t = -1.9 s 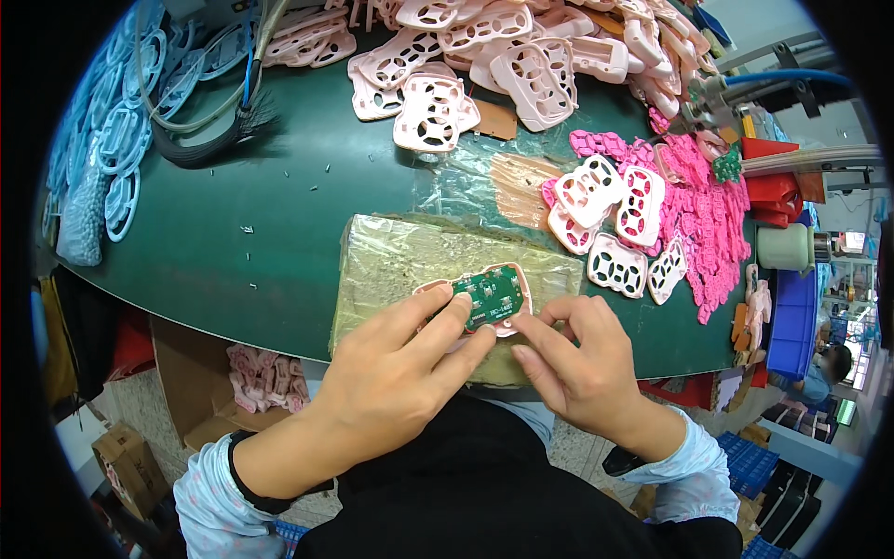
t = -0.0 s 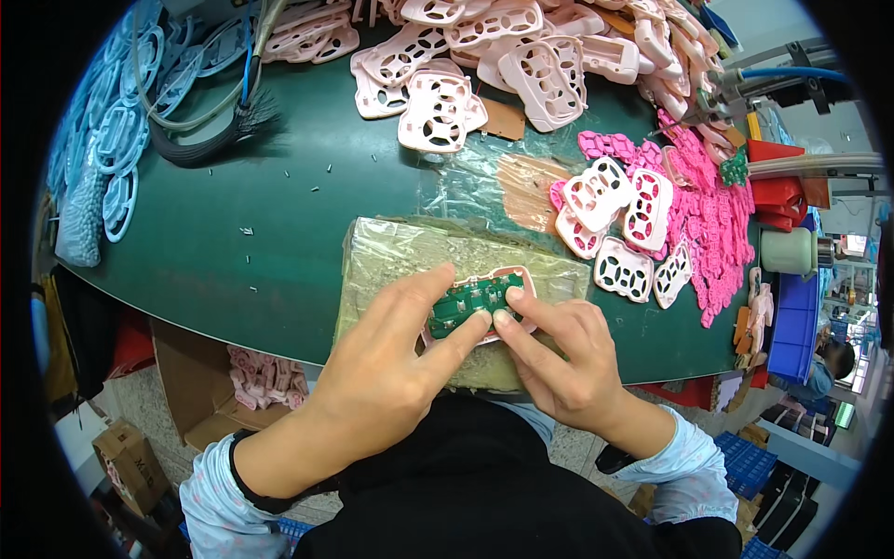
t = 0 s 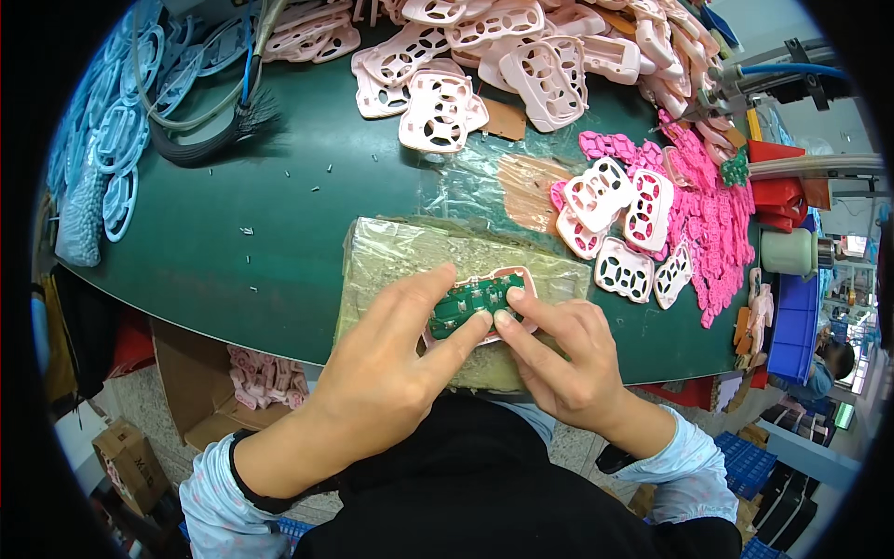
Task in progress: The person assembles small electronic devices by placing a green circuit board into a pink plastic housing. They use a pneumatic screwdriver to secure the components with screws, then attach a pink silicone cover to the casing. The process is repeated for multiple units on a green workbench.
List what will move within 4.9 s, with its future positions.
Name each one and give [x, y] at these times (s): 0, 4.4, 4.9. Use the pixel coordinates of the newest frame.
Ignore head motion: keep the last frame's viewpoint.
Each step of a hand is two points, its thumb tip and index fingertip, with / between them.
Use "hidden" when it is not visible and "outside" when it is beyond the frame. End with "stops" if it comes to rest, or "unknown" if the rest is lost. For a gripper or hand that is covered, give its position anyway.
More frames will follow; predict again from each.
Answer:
green circuit board: [475, 303] [506, 316] [506, 316]
pale pink bottom housing: [478, 307] [505, 324] [505, 324]
left hand: [429, 354]/[483, 319] [514, 366]/[501, 324] [512, 374]/[516, 318]

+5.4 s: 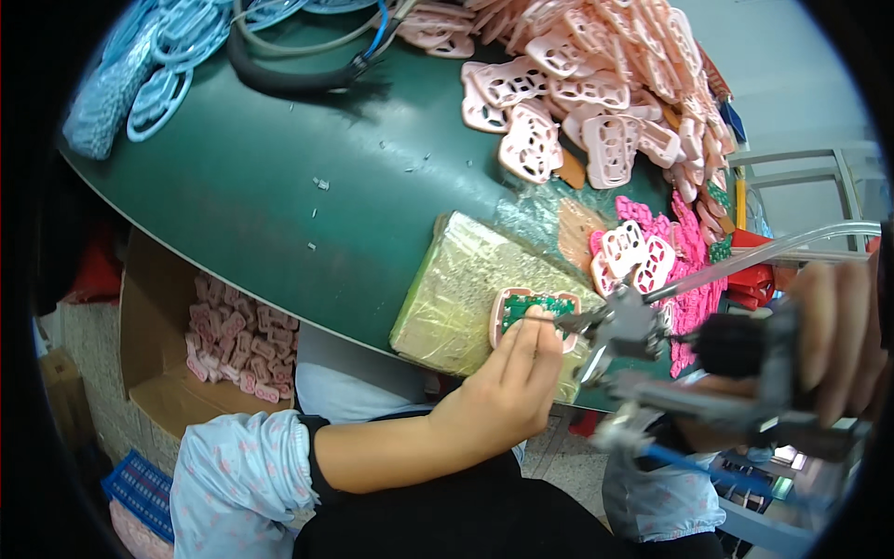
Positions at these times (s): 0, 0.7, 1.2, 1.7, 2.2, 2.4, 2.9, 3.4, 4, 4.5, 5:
pale pink bottom housing: [535, 320] [535, 320] [535, 320] [535, 320] [535, 320] [535, 320] [535, 320] [535, 320] [535, 320] [529, 327] [525, 340]
pale pink perforated cover: [531, 143] [467, 121] [512, 214] [617, 285] [581, 285] [586, 298] [613, 314] [610, 362] [624, 313] [584, 339] [556, 335]
bright pink silicone button pad: hidden hidden [696, 281] [640, 291] [579, 291] [581, 301] [592, 315] [596, 366] [605, 307] [575, 333] [548, 330]
pneumatic screwdriver with blue hose: [719, 347] [801, 187] stops
left hand: [534, 383]/[535, 349] [470, 133]/[461, 121] [520, 210]/[510, 180] [607, 283]/[604, 250] [578, 300]/[583, 260] [581, 311]/[585, 257] [583, 325]/[576, 296] [582, 344]/[581, 355] [533, 369]/[559, 283] [539, 383]/[549, 273] [537, 371]/[536, 289]

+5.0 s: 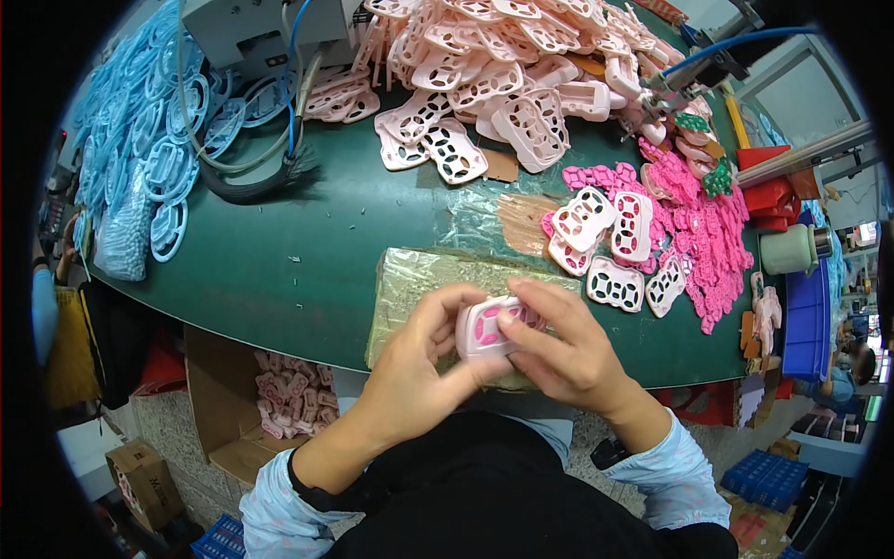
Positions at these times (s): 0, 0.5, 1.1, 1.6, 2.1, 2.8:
pale pink bottom housing: [486, 340] [497, 361] [496, 357] [513, 375] [514, 350] [492, 332]
pale pink perforated cover: [500, 328] [497, 346] [496, 343] [511, 354] [514, 341] [493, 338]
bright pink silicone button pad: [503, 326] hidden hidden [509, 350] hidden hidden
pneumatic screwdriver with blue hose: [724, 59] [724, 59] [724, 59] [724, 59] [724, 59] [780, 153]
left hand: [496, 366]/[478, 291] [473, 381]/[491, 335] [474, 374]/[490, 330] [481, 366]/[490, 329] [489, 370]/[505, 328] [480, 363]/[500, 309]
right hand: [511, 359]/[499, 319] [516, 368]/[516, 333] [524, 350]/[522, 323] [534, 326]/[539, 315] [515, 365]/[515, 324] unknown

